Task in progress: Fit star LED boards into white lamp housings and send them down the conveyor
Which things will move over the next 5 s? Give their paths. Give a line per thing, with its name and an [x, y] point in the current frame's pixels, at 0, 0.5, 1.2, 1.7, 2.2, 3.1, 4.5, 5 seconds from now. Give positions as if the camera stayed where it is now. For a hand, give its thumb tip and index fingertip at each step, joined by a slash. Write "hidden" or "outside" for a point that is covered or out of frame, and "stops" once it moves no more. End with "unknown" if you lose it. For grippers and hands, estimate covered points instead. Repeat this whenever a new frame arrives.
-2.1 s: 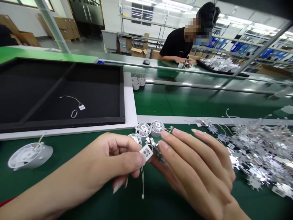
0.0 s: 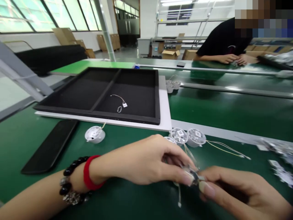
star LED board: [194, 176] [224, 168] [274, 154] outside [220, 219] [223, 184] [197, 191] [199, 190]
white lamp housing: [95, 134] [95, 134] [148, 165] [192, 191] [194, 197] [208, 181] [197, 192] [198, 192]
left hand: [201, 189]/[200, 184] [96, 138]/[97, 121] outside/[216, 197] [193, 211]/[199, 182] [194, 218]/[198, 185] [226, 190]/[222, 170] [192, 200]/[196, 185] [190, 205]/[204, 186]

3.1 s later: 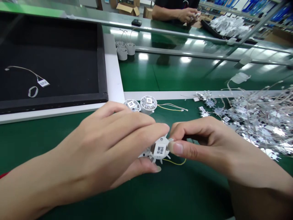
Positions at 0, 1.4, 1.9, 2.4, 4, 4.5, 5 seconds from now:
star LED board: [161, 149] [148, 157] [149, 157] [161, 153] [152, 121] [154, 119] hidden
white lamp housing: [146, 153] [148, 158] [148, 158] [161, 154] [152, 124] [155, 121] hidden
white lamp housing with LED board: [117, 122] [117, 122] [117, 122] [118, 124] [133, 126] [133, 125] [135, 126]
white lamp housing with LED board: [148, 104] [148, 104] [148, 104] [148, 104] [148, 104] [159, 102] hidden
left hand: [161, 155]/[160, 135] [144, 167]/[146, 153] [142, 172]/[151, 152] [118, 133]/[119, 118] [108, 121]/[118, 107] [122, 130]/[136, 101] [128, 134]/[137, 93]
right hand: [159, 152]/[175, 163] [164, 151]/[165, 163] [166, 157]/[162, 155] [159, 161]/[154, 149] [133, 138]/[147, 97] [148, 125]/[155, 89] [127, 149]/[133, 94]

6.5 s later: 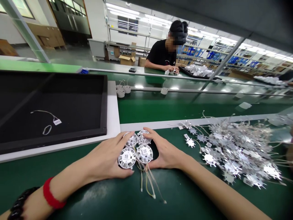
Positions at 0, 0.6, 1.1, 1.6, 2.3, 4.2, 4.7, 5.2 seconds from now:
star LED board: [145, 153] [146, 154] [145, 154] [146, 154] [145, 152] [134, 78] hidden hidden
white lamp housing: [145, 154] [146, 155] [145, 155] [146, 155] [145, 154] [163, 82] stops
white lamp housing with LED board: [127, 158] [127, 158] [128, 159] [127, 158] [126, 156] [158, 82] stops
white lamp housing with LED board: [130, 140] [130, 140] [130, 140] [130, 140] [129, 137] [132, 70] stops
white lamp housing with LED board: [144, 137] [144, 138] [144, 138] [144, 138] [144, 136] [136, 70] stops
white lamp housing: [164, 91] [164, 91] [164, 91] [164, 91] [164, 91] [164, 91] [134, 74] [137, 74]
left hand: [129, 169]/[134, 132] [134, 162]/[134, 133] [132, 154]/[135, 137] [132, 179]/[133, 134] [124, 167]/[135, 132] [128, 73]/[124, 74] [121, 95]/[126, 86] [128, 89]/[128, 85]
right hand: [143, 171]/[139, 135] [155, 164]/[146, 130] [143, 155]/[140, 136] [146, 174]/[141, 135] [145, 171]/[138, 132] [134, 80]/[135, 75] [123, 82]/[126, 86] [131, 83]/[134, 82]

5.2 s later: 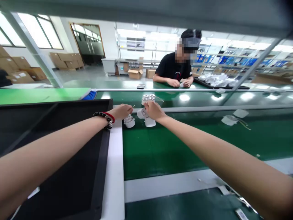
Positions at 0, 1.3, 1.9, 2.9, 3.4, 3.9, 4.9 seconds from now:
white lamp housing: [130, 122] hidden hidden hidden outside stops
white lamp housing: [128, 116] outside hidden outside stops
white lamp housing: [142, 114] outside stops
white lamp housing: [150, 121] outside hidden outside outside stops
white lamp housing with LED board: [229, 120] [229, 120] [229, 120] [229, 120] [229, 120] [176, 121] hidden
right hand: [140, 108]/[143, 105] outside unknown

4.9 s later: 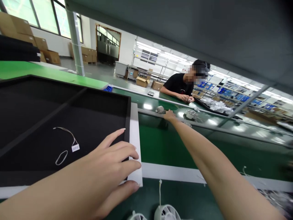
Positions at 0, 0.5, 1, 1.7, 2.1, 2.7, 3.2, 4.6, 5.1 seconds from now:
white lamp housing with LED board: hidden hidden [145, 102] hidden hidden hidden hidden hidden outside
left hand: [141, 181]/[142, 178] [143, 192]/[145, 185] [133, 170]/[130, 172] [145, 182]/[143, 127] outside/[172, 182] [138, 218]/[194, 194] unknown

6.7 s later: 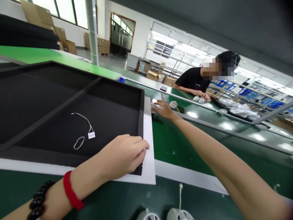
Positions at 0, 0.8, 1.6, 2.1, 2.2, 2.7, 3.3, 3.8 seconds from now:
white lamp housing: [154, 108] hidden outside hidden hidden hidden hidden hidden
left hand: [142, 149]/[145, 153] outside/[200, 146] outside/[182, 182] unknown
right hand: [154, 106]/[156, 103] [216, 198]/[183, 183] [191, 170]/[188, 161] [276, 208]/[278, 204] [276, 218]/[280, 215] outside unknown

